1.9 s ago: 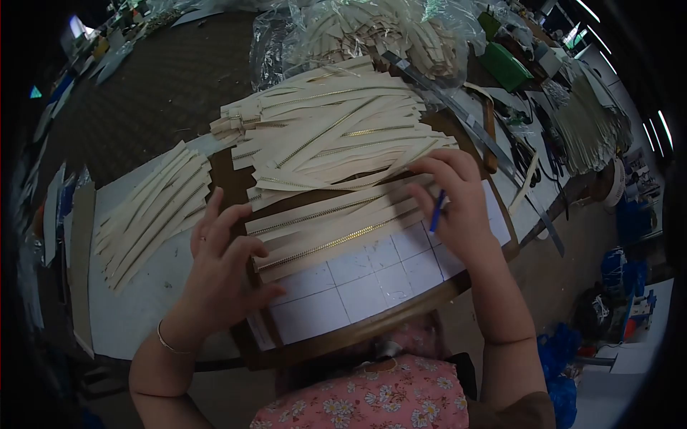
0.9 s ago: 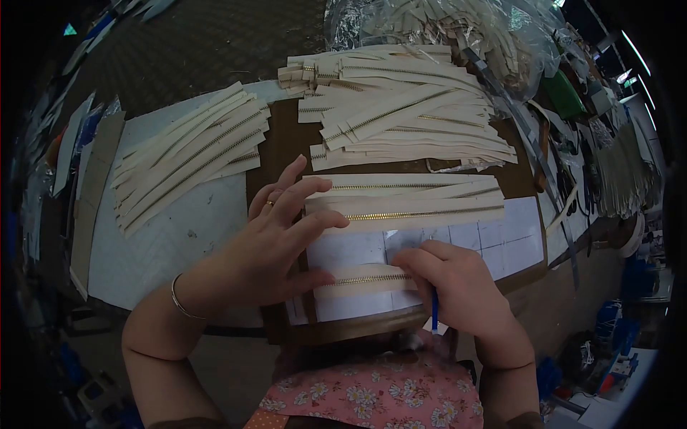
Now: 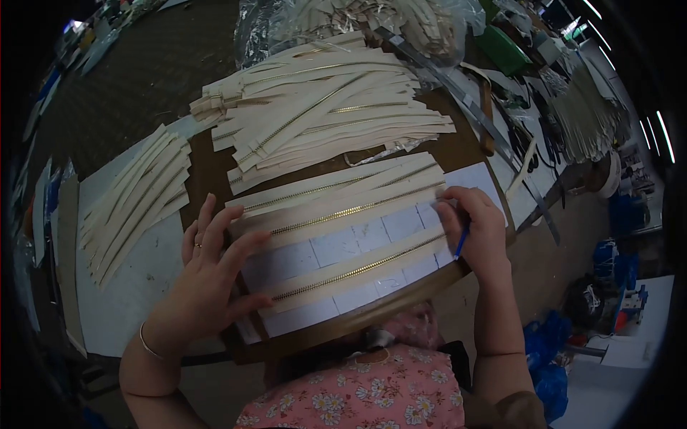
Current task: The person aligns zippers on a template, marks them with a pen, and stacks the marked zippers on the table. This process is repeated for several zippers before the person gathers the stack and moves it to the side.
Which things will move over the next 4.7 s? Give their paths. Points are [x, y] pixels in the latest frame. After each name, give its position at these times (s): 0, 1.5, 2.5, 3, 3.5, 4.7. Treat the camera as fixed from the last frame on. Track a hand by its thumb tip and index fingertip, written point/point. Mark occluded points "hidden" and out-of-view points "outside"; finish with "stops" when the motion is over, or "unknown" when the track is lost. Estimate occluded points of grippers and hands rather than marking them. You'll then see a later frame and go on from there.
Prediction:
blue pen: [462, 240] [473, 229] [503, 254] [441, 194] [348, 146] [419, 283]
cream zipper with gold teeth: [360, 269] [356, 267] [362, 265] [337, 220] [342, 220] [342, 220]
cream zipper with gold teeth: hidden hidden hidden [312, 113] [304, 113] [333, 287]
left hand: [265, 304]/[265, 241] [257, 304]/[256, 240] [257, 302]/[254, 271] [233, 249]/[228, 237] [237, 261]/[237, 234] [267, 308]/[263, 252]
right hand: [443, 205]/[446, 196] [447, 204]/[439, 222] [471, 219]/[465, 225] [410, 167]/[411, 151] [330, 124]/[315, 110] [380, 250]/[374, 229]

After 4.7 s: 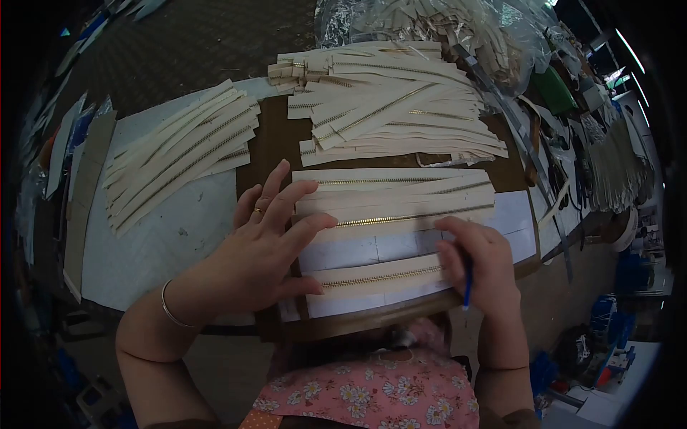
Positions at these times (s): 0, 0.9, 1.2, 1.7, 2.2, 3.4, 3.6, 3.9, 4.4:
blue pen: [468, 285] [516, 254] [522, 243] [515, 247] [524, 253] [531, 277] [506, 280] [502, 268] [400, 136]
cream zipper with gold teeth: [392, 276] [415, 268] [405, 269] [400, 268] [398, 267] [404, 269] [400, 271] [394, 242] [396, 216]
cream zipper with gold teeth: hidden hidden hidden hidden hidden hidden hidden [401, 103] [388, 107]
left hand: [313, 287]/[327, 229] [313, 292]/[328, 226] [308, 292]/[322, 225] [306, 291]/[320, 225] [303, 291]/[319, 226] [308, 287]/[320, 244] [304, 287]/[303, 271] [296, 243]/[290, 236] [290, 219]/[295, 192]
right hand: [438, 249]/[438, 229] [522, 232]/[490, 242] [518, 215]/[497, 238] [497, 221]/[486, 232] [518, 229]/[496, 253] [511, 242]/[507, 243] [489, 256]/[498, 249] [482, 246]/[489, 237] [401, 110]/[391, 95]

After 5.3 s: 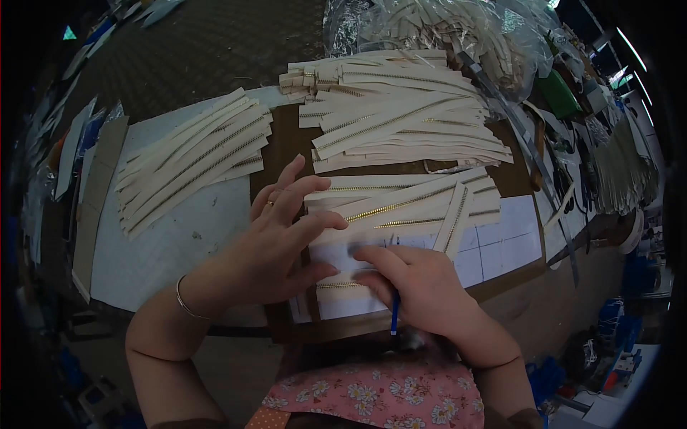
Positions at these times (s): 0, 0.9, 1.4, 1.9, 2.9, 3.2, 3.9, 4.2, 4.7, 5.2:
blue pen: [395, 311] [499, 259] [541, 252] [523, 243] [525, 270] [521, 270] [505, 283] [515, 238] [427, 156] [423, 156]
cream zipper with gold teeth: [408, 281] [413, 270] [420, 268] [418, 267] [413, 268] [415, 266] [419, 262] [419, 211] [393, 218] [393, 218]
left hand: [324, 265]/[337, 228] [322, 289]/[343, 234] [324, 290]/[340, 232] [323, 288]/[341, 231] [318, 288]/[337, 229] unknown
right hand: [365, 281]/[361, 256] [479, 231]/[487, 221] [527, 220]/[525, 218] [513, 216]/[496, 233] [510, 245]/[498, 261] [503, 244]/[494, 257] [493, 259]/[501, 244] [500, 217]/[512, 200] [414, 135]/[403, 101] [406, 153]/[398, 133]

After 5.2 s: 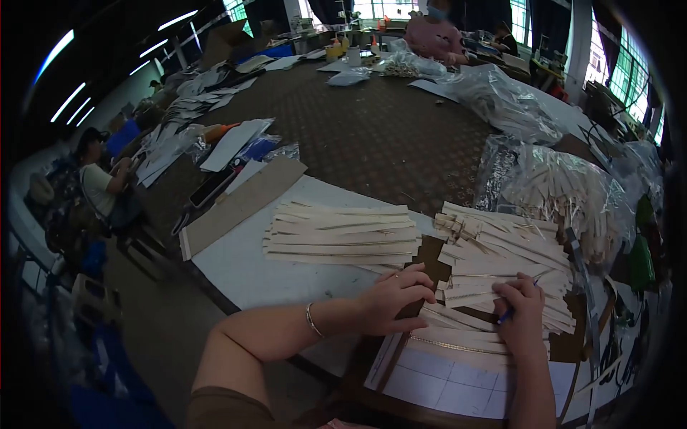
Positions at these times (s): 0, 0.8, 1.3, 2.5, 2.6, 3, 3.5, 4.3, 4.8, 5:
blue pen: [508, 312] [520, 316] [476, 413] [525, 406] [525, 404] [540, 403] [539, 397] [542, 399] [546, 404] [545, 405]
cream zipper with gold teeth: [499, 279] [512, 277] [477, 391] [462, 395] [456, 394] [453, 397] [449, 395] [446, 393] stops
left hand: [419, 326]/[429, 304] [420, 320]/[428, 301] [416, 328]/[428, 310] [398, 373]/[435, 333] [398, 375]/[436, 332] [396, 376]/[436, 332] [394, 376]/[434, 333] [394, 376]/[434, 332] stops
right hand: [498, 306]/[498, 290] [511, 298]/[511, 293] [472, 390]/[466, 380] [523, 379]/[528, 374] [523, 380]/[526, 375] [538, 381]/[542, 377] [541, 378]/[522, 391] [543, 376]/[526, 392] [546, 378]/[527, 395] [549, 386]/[526, 403]

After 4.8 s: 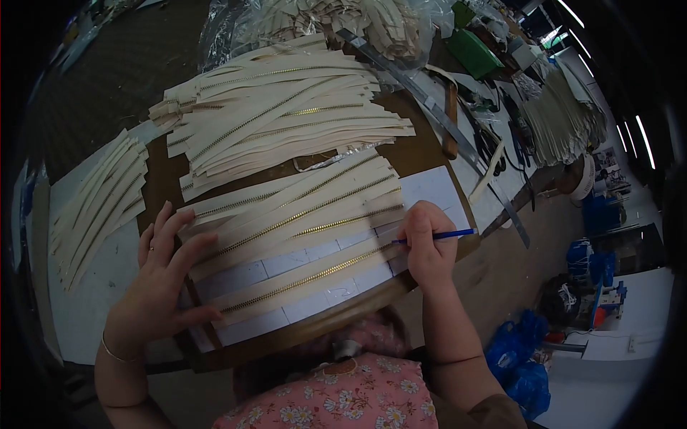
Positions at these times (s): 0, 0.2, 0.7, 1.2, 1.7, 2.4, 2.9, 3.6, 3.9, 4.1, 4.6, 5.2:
blue pen: [438, 236] [437, 240] [431, 242] [448, 259] [421, 198] [315, 281] [299, 316] [399, 258] [408, 247] [436, 236] [430, 227] [426, 229]
cream zipper with gold teeth: [316, 276] [313, 276] [311, 277] [322, 275] [302, 233] stops
cream zipper with gold teeth: hidden hidden hidden hidden hidden [258, 240] [278, 294] [294, 287] [301, 284] [306, 280] [311, 277] [315, 275]
left hand: [216, 319]/[208, 243] [216, 320]/[206, 244] [215, 318]/[206, 243] [212, 319]/[202, 291] [189, 268]/[180, 253] [184, 267]/[182, 243] [212, 305]/[206, 263] [221, 315]/[213, 258] [217, 315]/[214, 256] stops
right hand: [409, 206]/[401, 236] [421, 217]/[407, 247] [398, 224]/[398, 245] [424, 226]/[424, 218] [388, 169]/[389, 148] [282, 236]/[239, 222] [273, 300]/[246, 278] [362, 230]/[363, 218] [381, 220]/[385, 208] [409, 206]/[412, 193] [401, 205]/[389, 220] [396, 205]/[390, 227]

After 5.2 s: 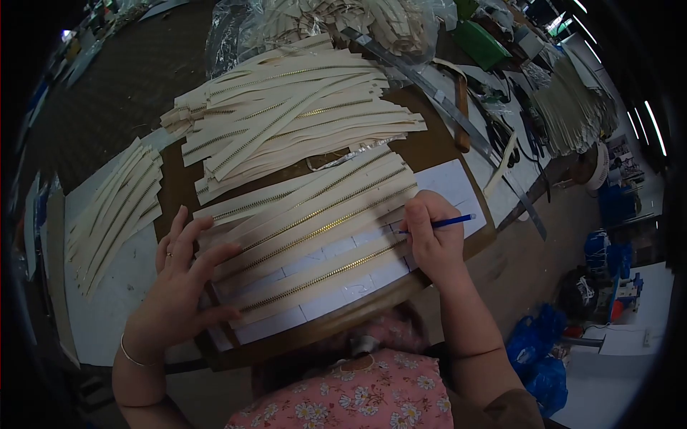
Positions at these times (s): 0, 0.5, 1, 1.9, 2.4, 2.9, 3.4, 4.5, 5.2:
blue pen: [440, 223] [446, 231] [437, 235] [425, 228] [440, 224] [445, 221] [439, 217] [369, 197] [301, 319]
cream zipper with gold teeth: [332, 272] [334, 271] [334, 272] [320, 247] [337, 261] hidden hidden hidden hidden
bunch of cream zippers: [311, 210] [311, 210] [311, 210] [308, 214] [324, 211] [297, 195] [120, 211] [90, 235] [90, 235]
cream zipper with gold teeth: hidden hidden hidden hidden hidden hidden [277, 121] [277, 121] [275, 275]
left hand: [235, 316]/[232, 253] [237, 316]/[232, 253] [237, 315]/[232, 254] [236, 286]/[227, 224] [233, 232]/[239, 205] [199, 193]/[203, 187] [84, 245]/[78, 227] [157, 252]/[142, 203] [220, 270]/[225, 238]
right hand: [409, 200]/[405, 222] [423, 209]/[414, 239] [397, 219]/[403, 238] [401, 208]/[410, 198] [420, 201]/[427, 193] [427, 198]/[428, 195] [420, 197]/[421, 195] [340, 158]/[317, 135] [270, 285]/[247, 267]

